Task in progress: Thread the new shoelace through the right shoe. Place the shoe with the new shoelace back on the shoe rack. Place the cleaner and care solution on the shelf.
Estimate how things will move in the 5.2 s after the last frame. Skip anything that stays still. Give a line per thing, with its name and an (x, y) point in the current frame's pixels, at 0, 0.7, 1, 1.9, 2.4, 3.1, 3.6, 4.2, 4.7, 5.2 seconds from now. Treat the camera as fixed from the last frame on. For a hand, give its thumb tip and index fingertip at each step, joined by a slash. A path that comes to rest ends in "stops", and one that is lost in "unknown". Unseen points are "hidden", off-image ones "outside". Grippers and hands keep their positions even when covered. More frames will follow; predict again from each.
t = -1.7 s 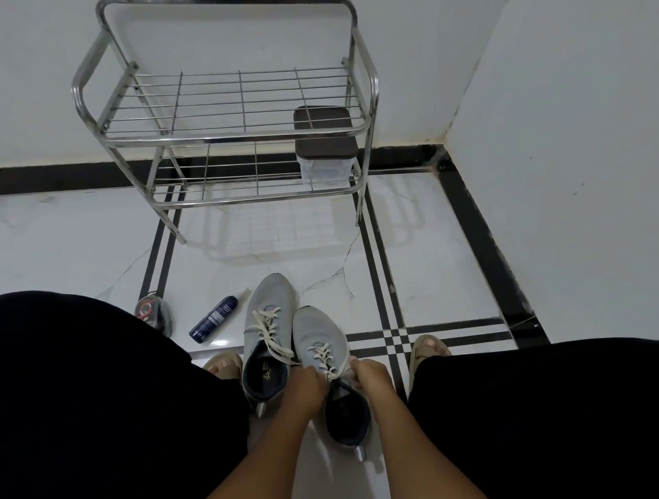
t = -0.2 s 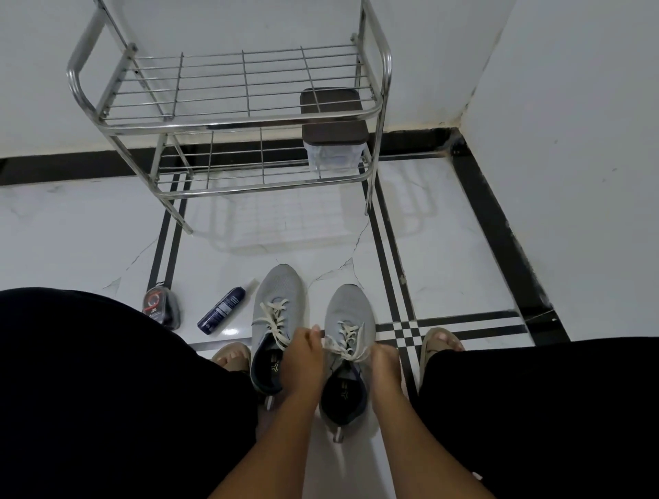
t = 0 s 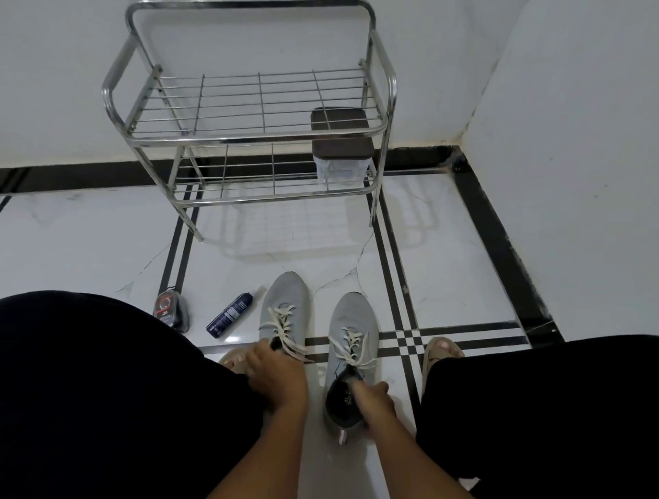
grey sneaker with white laces: (282, 327) (282, 331) (279, 330) (155, 146) (174, 91) (174, 93) (176, 90) stops
grey sneaker with white laces: (350, 357) (330, 327) (325, 324) (250, 148) (239, 97) (239, 98) (237, 90) stops
left hand: (281, 355)/(269, 347) (284, 377)/(267, 373) (284, 383)/(271, 371) (115, 150)/(125, 185) (147, 91)/(153, 110) (177, 104)/(149, 94) (176, 106)/(143, 88) (176, 111)/(144, 88) (118, 87)/(119, 98) (148, 292)/(148, 299)
right hand: (351, 384)/(374, 388) (329, 371)/(342, 369) (338, 364)/(343, 355) (241, 158)/(243, 196) (237, 88)/(234, 116) (210, 119)/(247, 90) (214, 108)/(247, 78) (223, 113)/(248, 80) (206, 110)/(221, 124) (232, 292)/(244, 307)

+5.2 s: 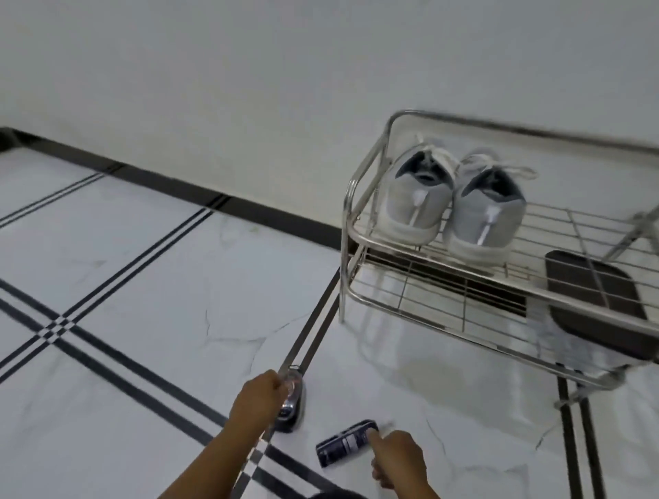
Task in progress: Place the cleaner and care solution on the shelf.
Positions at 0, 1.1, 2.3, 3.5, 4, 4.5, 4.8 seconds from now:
black shoe polish sponge case with red logo: (289, 400) (390, 317) (395, 274) outside outside outside outside
dark blue spray bottle: (347, 442) (484, 387) (526, 293) outside outside outside outside
left hand: (286, 381)/(282, 389) (414, 347)/(373, 279) (420, 299)/(377, 255) outside outside outside outside
right hand: (368, 429)/(373, 454) (465, 391)/(476, 367) (507, 321)/(511, 283) outside outside outside outside

